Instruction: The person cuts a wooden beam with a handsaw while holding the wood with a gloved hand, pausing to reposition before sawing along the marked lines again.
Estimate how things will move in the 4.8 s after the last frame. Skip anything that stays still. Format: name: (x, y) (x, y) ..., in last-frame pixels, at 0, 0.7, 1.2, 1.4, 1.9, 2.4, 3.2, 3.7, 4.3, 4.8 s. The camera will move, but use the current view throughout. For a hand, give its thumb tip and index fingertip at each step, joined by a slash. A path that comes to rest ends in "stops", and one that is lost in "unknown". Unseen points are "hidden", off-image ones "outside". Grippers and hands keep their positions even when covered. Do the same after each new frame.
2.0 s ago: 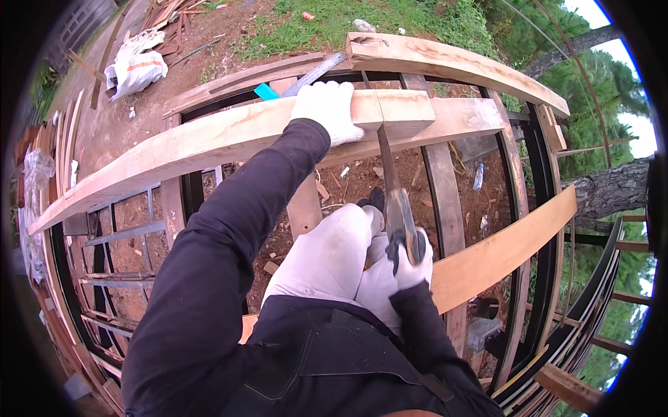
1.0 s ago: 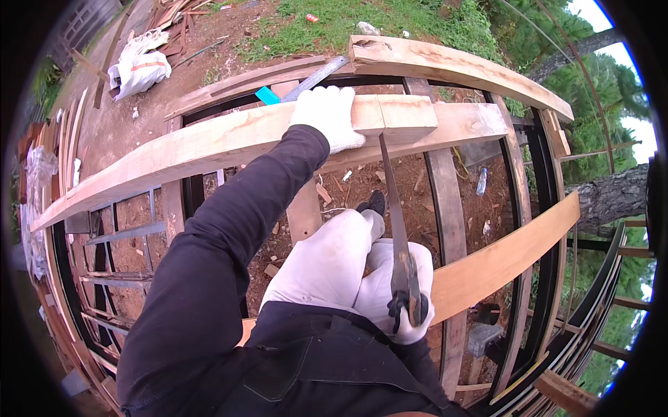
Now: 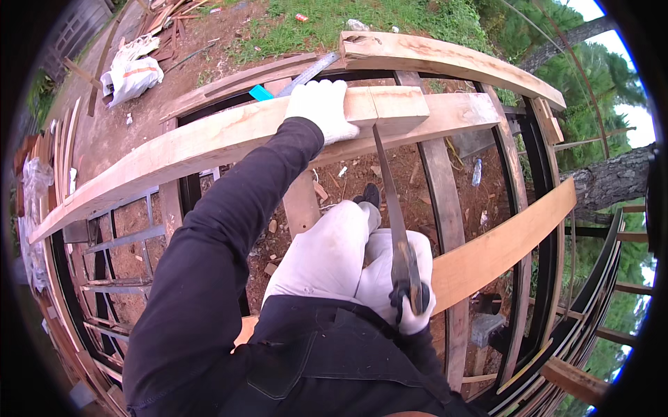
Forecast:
handsaw: (397, 217) (394, 183) (397, 204) (381, 122) (451, 241) (473, 253) (443, 293) (427, 306) (417, 286) (420, 292)
left hand: (353, 126)/(339, 93) (358, 125)/(345, 88) (358, 125)/(345, 85) (356, 126)/(343, 89) (360, 122)/(351, 80) (446, 308)/(463, 292) (404, 252)/(413, 246) (421, 271)/(424, 263) (407, 241)/(406, 228) (408, 246)/(409, 240)
right hand: (402, 276)/(402, 264) (403, 247)/(413, 234) (404, 265)/(406, 252) (386, 182)/(393, 173) (436, 319)/(438, 318) (459, 345)/(451, 340) (443, 354)/(424, 359) (425, 354)/(430, 343) (416, 357)/(421, 345) (405, 365)/(417, 344)

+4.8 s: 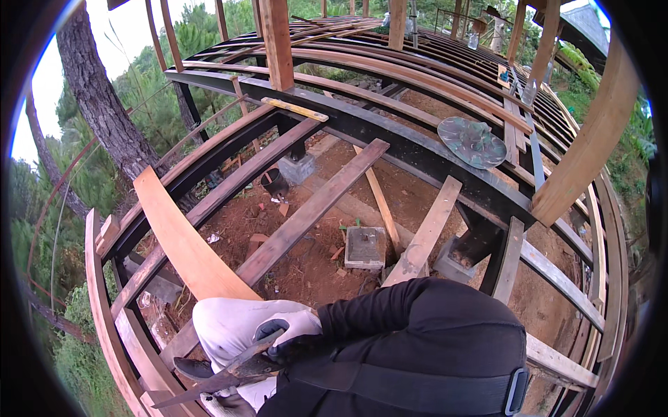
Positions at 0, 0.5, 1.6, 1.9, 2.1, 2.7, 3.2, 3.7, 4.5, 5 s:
handsaw: (219, 382) (220, 401) (196, 399) (170, 390) (173, 397) (193, 400) outside outside (210, 386) (210, 387)
right hand: (275, 355)/(259, 350) (265, 380)/(242, 368) (216, 360)/(214, 365) (208, 367)/(202, 368) (217, 381)/(204, 376) (227, 375)/(220, 376) (199, 403)/(198, 400) (191, 405)/(190, 401) (232, 376)/(230, 375) (235, 377)/(233, 374)

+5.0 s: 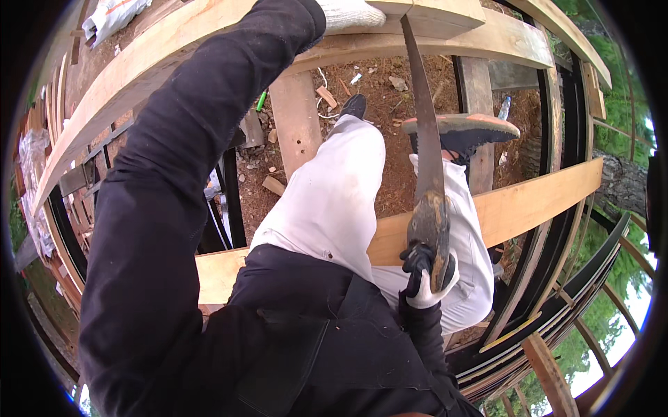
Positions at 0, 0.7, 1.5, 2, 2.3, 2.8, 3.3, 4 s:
handsaw: (429, 156) (424, 73) (418, 85) (411, 54) (419, 71) (420, 102) (418, 123) (423, 81)
right hand: (420, 244)/(422, 230) (427, 151)/(435, 141) (417, 171)/(421, 162) (406, 128)/(412, 124) (419, 151)/(427, 140) (416, 182)/(418, 172) (409, 205)/(411, 194) (415, 150)/(424, 143)

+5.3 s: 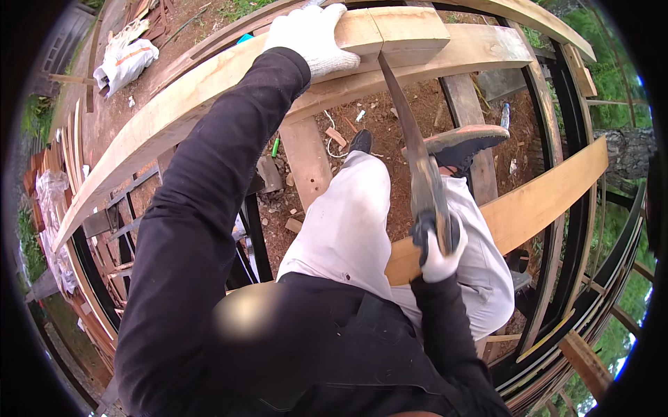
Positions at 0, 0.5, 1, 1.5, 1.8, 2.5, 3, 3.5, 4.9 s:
handsaw: (415, 148) (419, 167) (425, 175) (417, 176) (396, 70) (409, 145) (396, 102) (395, 73) (471, 119)
left hand: (351, 57)/(335, 9) (350, 58)/(336, 14) (369, 67)/(342, 9) (361, 66)/(339, 12) (369, 69)/(349, 20) (351, 61)/(341, 14) (353, 63)/(342, 17) (357, 65)/(345, 19) (289, 128)/(285, 77)
right hand: (422, 227)/(424, 218) (428, 249)/(429, 237) (431, 252)/(431, 242) (424, 257)/(425, 244) (405, 121)/(409, 117) (417, 218)/(419, 209) (405, 168)/(411, 160) (398, 123)/(404, 117) (480, 235)/(478, 222)

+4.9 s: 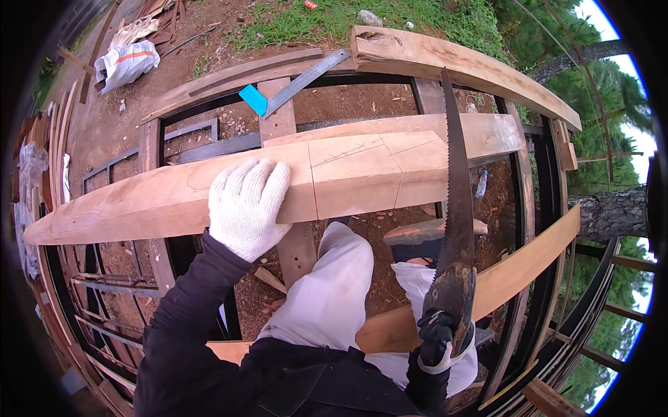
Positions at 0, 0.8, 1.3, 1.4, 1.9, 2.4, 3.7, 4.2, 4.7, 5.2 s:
handsaw: (458, 224) (418, 238) (408, 200) (404, 188) (397, 267) (395, 224) (393, 204) (388, 230) (402, 287) (471, 259)
long wooden beam with pencil marks: (204, 196) (208, 191) (161, 189) (157, 196) (189, 198) (189, 198) (189, 198) (189, 198) (144, 223) (149, 218)
left hand: (279, 215)/(283, 166) (279, 202)/(283, 146) (280, 167)/(277, 111) (279, 164)/(277, 105) (356, 148)/(350, 93) (359, 145)/(352, 96) (363, 151)/(358, 95) (362, 151)/(355, 93) (274, 152)/(287, 78) (255, 186)/(247, 131)
right hand: (448, 335)/(448, 315) (416, 351)/(411, 331) (410, 287)/(420, 271) (408, 262)/(417, 249) (395, 332)/(396, 323) (389, 287)/(397, 277) (392, 271)/(396, 263) (390, 293)/(392, 288) (401, 345)/(401, 338) (443, 335)/(452, 322)

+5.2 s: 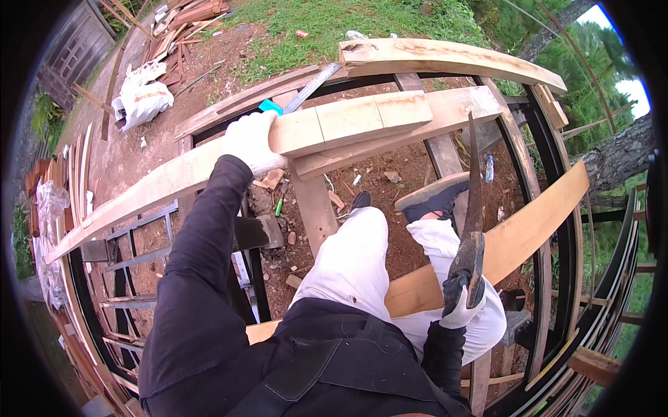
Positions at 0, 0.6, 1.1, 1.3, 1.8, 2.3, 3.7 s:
handsaw: (474, 214) (490, 222) (490, 199) (426, 196) (416, 220) (414, 216) (436, 266)
long wooden beam with pencil marks: (207, 167) (250, 169) (255, 172) (254, 173) (251, 168) (250, 163) (188, 181)
left hand: (281, 166)/(273, 125) (281, 196)/(282, 159) (276, 200)/(280, 164) (275, 197)/(278, 161) (276, 194)/(279, 155) (278, 188)/(279, 147) (302, 115)/(292, 99)
right hand: (464, 290)/(471, 278) (483, 266)/(487, 258) (470, 280)/(469, 272) (442, 282)/(440, 278) (431, 305)/(428, 304) (433, 306)/(430, 301) (409, 330)/(420, 318)

